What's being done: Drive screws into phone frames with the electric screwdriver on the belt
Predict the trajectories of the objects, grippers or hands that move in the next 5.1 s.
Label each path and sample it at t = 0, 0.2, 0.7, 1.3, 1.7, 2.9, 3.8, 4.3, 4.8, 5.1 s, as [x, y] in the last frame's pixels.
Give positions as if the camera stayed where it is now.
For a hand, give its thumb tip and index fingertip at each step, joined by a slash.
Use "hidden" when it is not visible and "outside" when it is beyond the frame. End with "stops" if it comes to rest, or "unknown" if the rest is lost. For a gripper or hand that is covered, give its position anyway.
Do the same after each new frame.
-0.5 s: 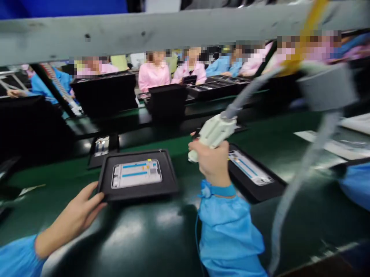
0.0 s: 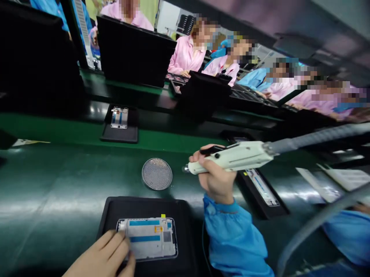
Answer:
white electric screwdriver: [234, 158] [188, 155] [181, 154] [221, 167] [196, 184] [174, 191] [229, 186] [299, 187] [306, 185] [307, 184]
black tray: [152, 206] [143, 224] stops
phone frame with blue strips: [161, 222] [149, 240] [152, 235] [155, 231] [156, 230] [158, 233] [153, 225] [165, 242] [167, 247] [168, 248]
right hand: [199, 157]/[206, 149] [167, 157]/[171, 149] [161, 157]/[165, 152] [203, 167]/[203, 153] [177, 189]/[175, 174] [155, 199]/[153, 187] [194, 182]/[196, 171] [234, 174]/[239, 165] [236, 173]/[238, 168] [238, 173]/[239, 166]

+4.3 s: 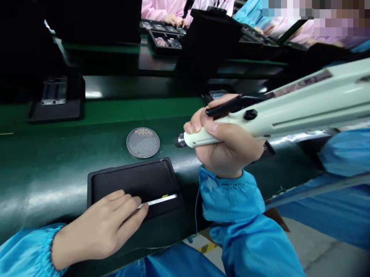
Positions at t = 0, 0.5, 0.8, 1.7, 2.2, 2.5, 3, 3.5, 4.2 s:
white electric screwdriver: [283, 109] [294, 102] [294, 101] [294, 103] [298, 102] [298, 100] [294, 101] [291, 103] [286, 102]
phone frame with blue strips: [151, 202] [153, 206] [152, 206] [152, 208] [151, 208] [151, 207] [151, 208] [152, 210] [151, 206]
left hand: [133, 215]/[146, 206] [139, 219]/[151, 209] [137, 219]/[151, 210] [133, 216]/[156, 207] [135, 218]/[157, 208] [133, 219]/[157, 209] [135, 220]/[157, 209] [139, 221]/[161, 208] [139, 216]/[162, 203]
right hand: [208, 117]/[216, 106] [209, 115]/[213, 109] [210, 112]/[215, 107] [204, 112]/[209, 106] [206, 111]/[211, 106] [204, 113]/[210, 106] [204, 112]/[209, 106] [202, 117]/[210, 107] [201, 120]/[210, 107]

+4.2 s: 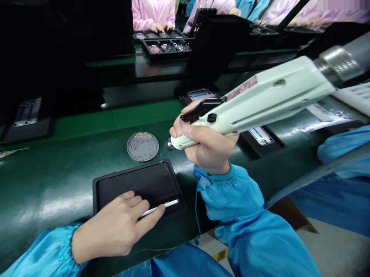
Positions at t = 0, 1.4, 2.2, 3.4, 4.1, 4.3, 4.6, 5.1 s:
white electric screwdriver: [249, 104] [271, 94] [218, 92] [193, 109] [144, 124] [144, 125] [140, 123] [149, 157]
black tray: [138, 192] [115, 107] [107, 115] stops
phone frame with blue strips: [153, 209] [111, 101] [105, 108] stops
black tray: [198, 94] [198, 94] [188, 94] [143, 202] stops
phone frame with blue strips: [201, 94] [201, 94] [195, 87] [141, 205] [143, 201] [141, 200] [138, 200] [137, 192]
left hand: [141, 218]/[163, 205] [102, 110]/[96, 107] [173, 112]/[170, 107] [149, 231]/[147, 198] [147, 218]/[147, 197] [146, 218]/[147, 193] [147, 216]/[144, 192] [147, 210]/[142, 188]
right hand: [182, 126]/[188, 113] [218, 99]/[225, 91] [205, 100]/[207, 94] [166, 114]/[174, 105] [126, 134]/[129, 128] [126, 135]/[130, 130] [125, 133]/[126, 124] [136, 167]/[131, 157]

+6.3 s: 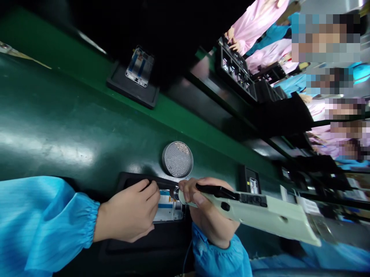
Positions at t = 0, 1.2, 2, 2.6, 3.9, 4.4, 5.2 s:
white electric screwdriver: [249, 209] outside outside outside outside outside [359, 208]
phone frame with blue strips: [159, 205] [169, 212] [177, 234] [172, 232] [174, 235] [173, 234] [161, 202]
left hand: [157, 224]/[157, 198] [163, 217]/[174, 209] [173, 259]/[184, 245] [165, 248]/[184, 241] [167, 252]/[186, 245] [165, 246]/[185, 242] [164, 198]/[167, 191]
right hand: [196, 194]/[203, 184] [281, 185]/[295, 179] [323, 189]/[327, 185] [308, 190]/[320, 183] [297, 185]/[314, 180] [301, 186]/[310, 182] [294, 182]/[305, 174]

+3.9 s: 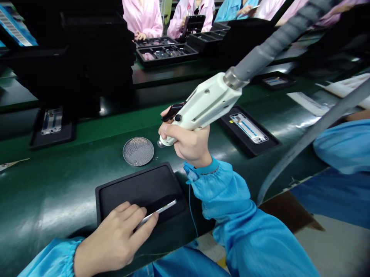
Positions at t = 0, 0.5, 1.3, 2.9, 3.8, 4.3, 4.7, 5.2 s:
white electric screwdriver: [202, 108] [201, 109] [201, 111] hidden [203, 91] [243, 90] [285, 88] [299, 86]
black tray: [140, 202] [140, 202] [140, 202] [117, 151] [102, 125] stops
phone frame with blue strips: [153, 213] [153, 213] [141, 195] [119, 151] [103, 121] stops
black tray: [249, 131] [249, 131] [249, 131] [249, 131] [249, 131] [219, 144] [187, 159] [131, 184]
phone frame with blue strips: [249, 128] [249, 128] [249, 128] [249, 128] [249, 128] [215, 141] [181, 154] [127, 175]
left hand: [137, 226]/[156, 214] [137, 223]/[156, 212] [130, 190]/[136, 184] [98, 136]/[105, 136] [143, 117]/[141, 114] unknown

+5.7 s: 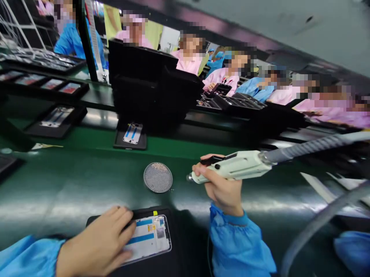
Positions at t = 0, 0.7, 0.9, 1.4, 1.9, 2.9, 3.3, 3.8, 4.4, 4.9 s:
white electric screwdriver: [234, 167] [169, 155] [168, 155] [168, 156] [181, 182] [169, 190] [171, 190] [250, 172] [263, 173] [262, 172]
black tray: [139, 242] [141, 228] stops
phone frame with blue strips: [142, 239] [158, 238] [158, 239] [158, 239] [162, 236] [169, 242] [166, 239] [163, 244] [158, 245] [157, 253]
left hand: [129, 250]/[135, 229] [144, 245]/[146, 219] [145, 244]/[147, 217] [145, 244]/[147, 217] [145, 243]/[146, 217] [144, 249]/[146, 223] [146, 245]/[145, 220] [147, 245]/[158, 241] [148, 251]/[163, 248] [150, 255]/[171, 252]
right hand: [199, 166]/[204, 158] [151, 157]/[154, 152] [150, 158]/[153, 154] [148, 158]/[152, 155] [161, 186]/[162, 176] [149, 195]/[149, 190] [152, 194]/[152, 186] [206, 168]/[213, 162] [213, 165]/[217, 162] [209, 166]/[215, 162]

